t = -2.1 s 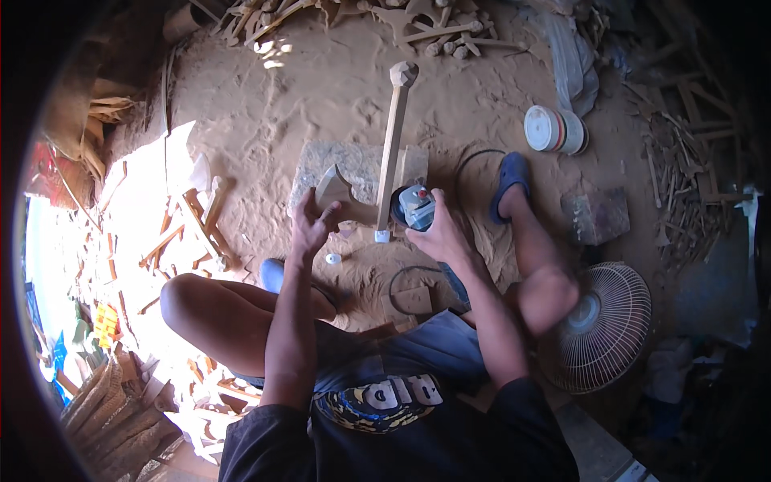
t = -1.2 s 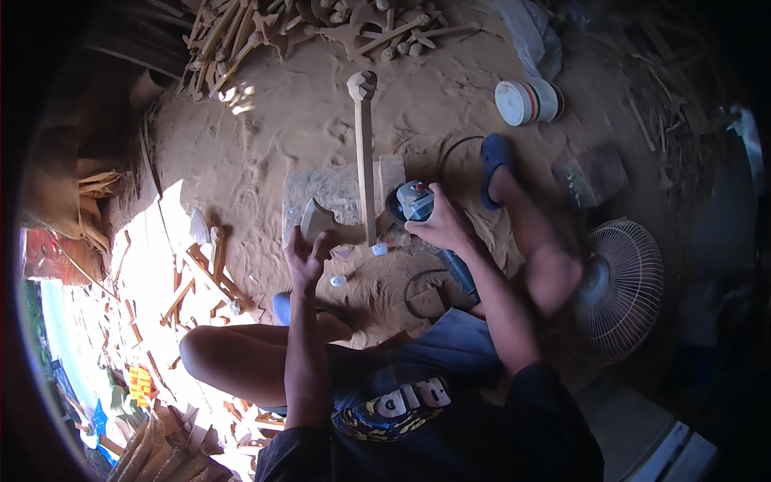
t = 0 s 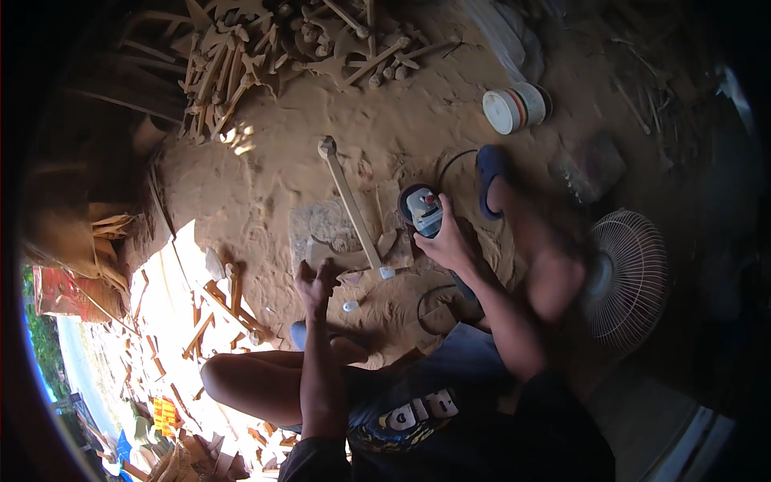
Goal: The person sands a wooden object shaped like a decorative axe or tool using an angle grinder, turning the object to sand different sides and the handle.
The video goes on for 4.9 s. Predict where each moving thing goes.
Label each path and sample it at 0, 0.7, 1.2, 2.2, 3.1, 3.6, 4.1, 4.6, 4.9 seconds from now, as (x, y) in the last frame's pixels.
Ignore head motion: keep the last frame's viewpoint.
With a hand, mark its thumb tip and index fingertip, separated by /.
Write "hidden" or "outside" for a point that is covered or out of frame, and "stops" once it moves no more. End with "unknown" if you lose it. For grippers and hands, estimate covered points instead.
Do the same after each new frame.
wooden axe with faceted pommel: (358, 224) (362, 224) (366, 227) (367, 226) (367, 227) (368, 225) (340, 207) (333, 231) (376, 274)
blue angle grinder: (436, 235) (432, 265) (424, 268) (425, 250) (453, 230) (467, 245) (490, 218) (489, 213) (443, 218)
left hand: (326, 259)/(323, 262) (368, 266)/(366, 264) (375, 264)/(368, 262) (374, 266)/(368, 265) (373, 269)/(368, 265) (373, 268)/(370, 264) (328, 234)/(329, 225) (282, 202)/(277, 199) (344, 249)/(342, 246)
right hand: (417, 237)/(442, 195) (426, 278)/(433, 233) (418, 282)/(422, 239) (416, 265)/(426, 222) (416, 227)/(433, 198) (434, 244)/(451, 212) (486, 186)/(480, 186) (484, 188)/(476, 193) (418, 225)/(442, 182)

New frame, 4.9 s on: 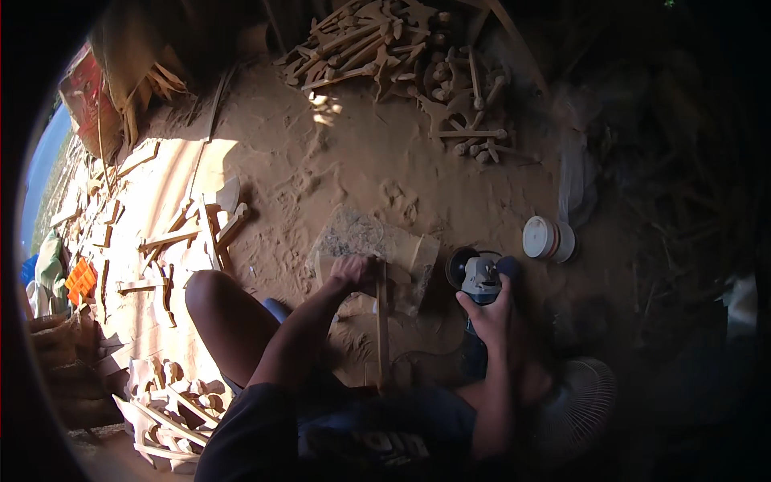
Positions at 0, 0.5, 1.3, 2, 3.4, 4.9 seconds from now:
blue angle grinder: (481, 301) (423, 291) (421, 303) (419, 289) (462, 309) (453, 309)
left hand: (372, 270)/(370, 266) (390, 269)/(383, 272) (390, 265)/(381, 274) (391, 265)/(383, 272) stops
right hand: (462, 295)/(495, 274) (408, 299)/(442, 270) (405, 309)/(441, 284) (404, 292)/(439, 267) (446, 303)/(486, 283) (432, 295)/(463, 276)

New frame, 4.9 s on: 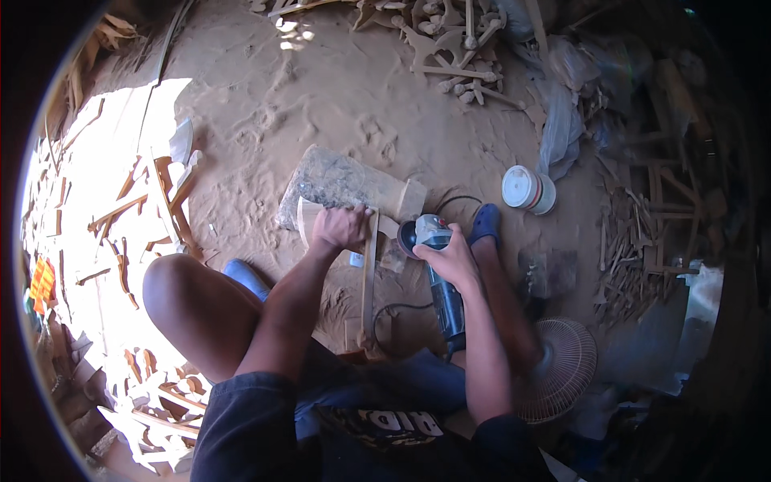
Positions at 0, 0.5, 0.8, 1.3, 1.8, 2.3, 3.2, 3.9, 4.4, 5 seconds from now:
wooden axe with faceted pommel: (370, 263) (374, 248) (383, 272) (386, 277) (386, 277) (385, 276) (383, 274) (384, 275) (389, 265) (350, 229)
blue angle grinder: (440, 263) (480, 267) (466, 258) (417, 259) (412, 257) (425, 267) (450, 270) (464, 287) (503, 297) (493, 285)
left hand: (368, 212)/(360, 215) (366, 191)/(358, 194) (371, 225)/(364, 222) (373, 230)/(365, 224) (377, 242)/(366, 227) (373, 231)/(368, 224) (370, 224)/(364, 226) (372, 223)/(364, 226) (409, 319)/(387, 299) (319, 197)/(320, 194)
right hand: (419, 249)/(449, 225) (464, 255)/(503, 233) (449, 264)/(488, 231) (407, 272)/(437, 229) (401, 268)/(430, 227) (410, 278)/(445, 243) (433, 261)/(468, 233) (453, 270)/(472, 254) (520, 272)/(511, 267) (498, 268)/(511, 249)

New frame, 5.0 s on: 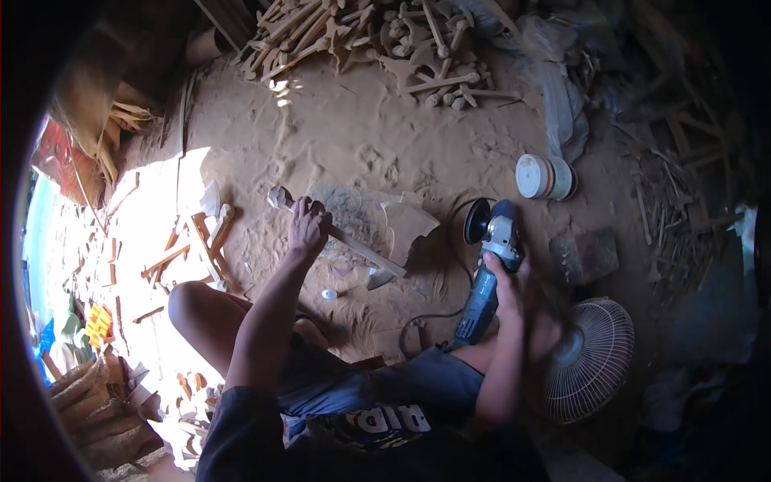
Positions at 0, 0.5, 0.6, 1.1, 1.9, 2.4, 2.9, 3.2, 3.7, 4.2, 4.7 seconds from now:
wooden axe with faceted pommel: (359, 248) (374, 250) stops
blue angle grinder: (490, 275) (440, 273) (434, 272) (424, 274) (423, 268) (419, 268) (450, 257) (435, 267) (447, 261) (430, 250) (428, 240)
left hand: (326, 224)/(327, 222) (361, 225)/(340, 200) stops
right hand: (487, 255)/(505, 234) (430, 283)/(451, 243) (424, 284)/(444, 244) (418, 284)/(434, 243) (414, 277)/(431, 239) (412, 280)/(427, 240) (435, 260)/(460, 227) (423, 276)/(441, 238) (430, 258)/(455, 231) (414, 253)/(434, 222) (410, 236)/(434, 210)

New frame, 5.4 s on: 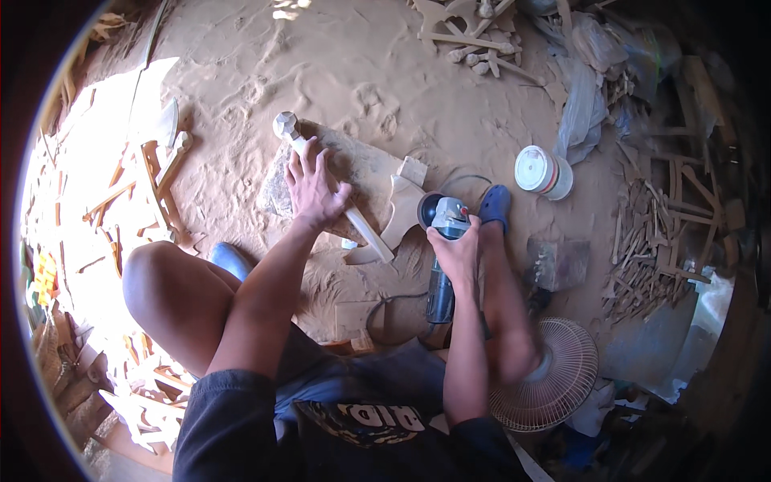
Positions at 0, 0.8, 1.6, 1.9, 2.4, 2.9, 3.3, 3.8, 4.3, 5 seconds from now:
wooden axe with faceted pommel: (355, 217) (355, 218) (364, 202) (376, 199) stops
blue angle grinder: (445, 247) (442, 252) (480, 241) (471, 192) (429, 159) (433, 160) (462, 168) (477, 177) (472, 176) (472, 298)
left hand: (345, 187)/(329, 151) (344, 185)/(326, 162) (358, 211)/(363, 193) (380, 217)/(367, 196) (376, 213)/(355, 200) (378, 213)/(368, 194) (378, 211)/(375, 189) (376, 214)/(372, 195) (377, 214)/(372, 195) (348, 173)/(308, 169)
right hand: (431, 228)/(464, 215) (428, 236)/(465, 223) (472, 220)/(507, 209) (450, 171)/(485, 151) (400, 149)/(428, 119) (407, 149)/(433, 119) (440, 151)/(469, 133) (465, 149)/(483, 150) (456, 154)/(477, 150) (485, 283)/(477, 274)

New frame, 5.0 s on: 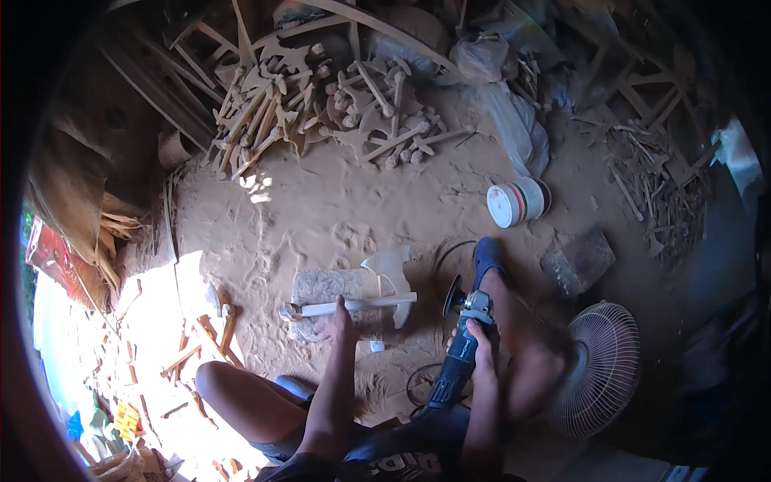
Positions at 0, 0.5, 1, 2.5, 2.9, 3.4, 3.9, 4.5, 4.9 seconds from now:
wooden axe with faceted pommel: (367, 302) (327, 283) (340, 288) (339, 294) (338, 297) (339, 302) (339, 301) (341, 296) (334, 305)
blue angle grinder: (465, 341) (458, 351) (451, 350) (436, 364) (436, 365) (435, 366) (437, 343) (433, 369) (446, 345)
left hand: (340, 295)/(314, 304) (281, 258)/(279, 259) (325, 243)/(323, 258) (335, 258)/(335, 267) (339, 258)/(338, 270) (339, 259)/(336, 268) (343, 257)/(340, 264) (342, 254)/(338, 263) (312, 261)/(312, 265)
right hand: (466, 324)/(462, 321) (462, 331)/(460, 322) (450, 328)/(447, 326) (429, 334)/(427, 344) (430, 334)/(426, 345) (431, 332)/(425, 346) (420, 324)/(428, 320) (428, 334)/(423, 349) (440, 322)/(448, 318)

